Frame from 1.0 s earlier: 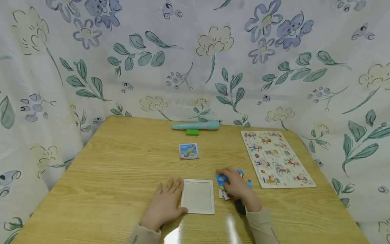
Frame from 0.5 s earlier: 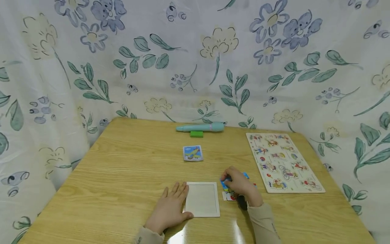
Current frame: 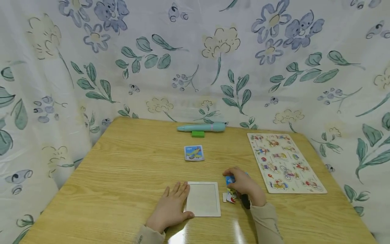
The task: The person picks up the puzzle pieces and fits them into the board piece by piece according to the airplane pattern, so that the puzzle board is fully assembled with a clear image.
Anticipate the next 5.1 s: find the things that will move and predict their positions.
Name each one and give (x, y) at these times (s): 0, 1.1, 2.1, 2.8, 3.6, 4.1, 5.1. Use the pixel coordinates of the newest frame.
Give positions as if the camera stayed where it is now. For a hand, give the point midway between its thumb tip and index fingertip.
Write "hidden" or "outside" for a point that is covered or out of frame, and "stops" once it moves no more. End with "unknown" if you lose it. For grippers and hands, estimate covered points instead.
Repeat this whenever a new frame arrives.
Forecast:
blue sky corner puzzle piece: (230, 180) (199, 188) (193, 189) stops
blue sky edge puzzle piece: (242, 181) (242, 181) (242, 181) (242, 181) (242, 182) (236, 178) (201, 188)
right hand: (222, 182) (196, 182) (199, 178) (234, 177) (234, 182) (232, 173) (201, 186)

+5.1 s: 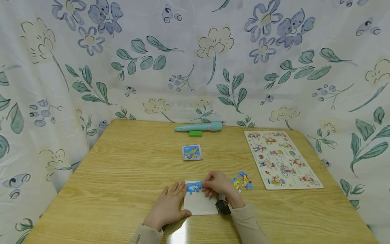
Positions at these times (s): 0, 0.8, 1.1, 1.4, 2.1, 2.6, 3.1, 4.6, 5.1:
blue puzzle piece with red airplane tail: (243, 176) (243, 176) (243, 176) (241, 176) (242, 175) (244, 171) (223, 175) (206, 187) (206, 187)
right hand: (199, 185) (198, 186) (210, 177) (238, 171) (239, 176) (237, 172) (220, 175) (204, 176) (222, 179)

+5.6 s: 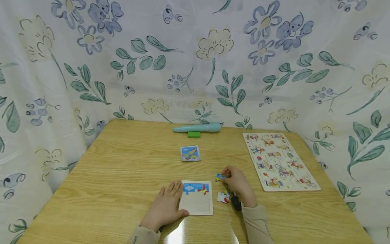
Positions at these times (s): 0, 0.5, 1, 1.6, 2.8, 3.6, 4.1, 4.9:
blue and yellow airplane nose puzzle piece: (219, 177) (199, 185) (189, 197) stops
yellow airplane body puzzle piece: (232, 185) (232, 185) (232, 185) (232, 185) (231, 185) (230, 185) (231, 185) (225, 181)
right hand: (218, 178) (198, 182) (188, 192) (186, 193) (225, 186) (227, 185) (226, 185) (221, 180)

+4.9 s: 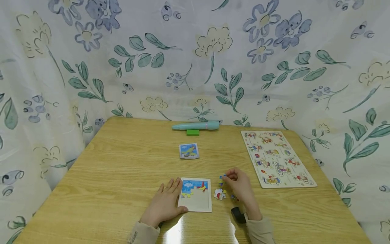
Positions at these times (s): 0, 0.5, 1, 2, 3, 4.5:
yellow airplane body puzzle piece: (224, 178) (207, 186) (195, 195) stops
blue puzzle piece with red and yellow patch: (243, 185) (243, 185) (243, 185) (243, 185) (239, 185) (220, 186)
right hand: (220, 177) (207, 181) (193, 188) (203, 182) (237, 183) (220, 180)

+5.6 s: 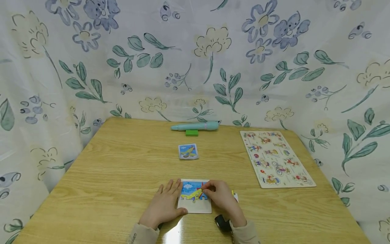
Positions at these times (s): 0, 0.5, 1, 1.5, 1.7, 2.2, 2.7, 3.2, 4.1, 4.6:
white puzzle piece with red patch: (218, 194) (218, 194) (218, 194) (218, 194) (218, 191) (223, 186) (232, 175) (220, 179) (186, 204) (186, 205)
right hand: (199, 191) (199, 190) (198, 188) (215, 182) (213, 189) (219, 186) (228, 178) (217, 175) (181, 198) (196, 184)

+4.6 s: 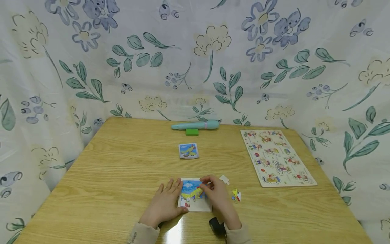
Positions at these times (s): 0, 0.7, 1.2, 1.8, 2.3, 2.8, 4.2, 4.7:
white corner puzzle piece with yellow wing tip: (224, 180) (224, 184) (223, 178) (208, 195) (204, 203) stops
right hand: (196, 183) (221, 184) (218, 176) (203, 189) (198, 197) (198, 198) (226, 190) (226, 193)

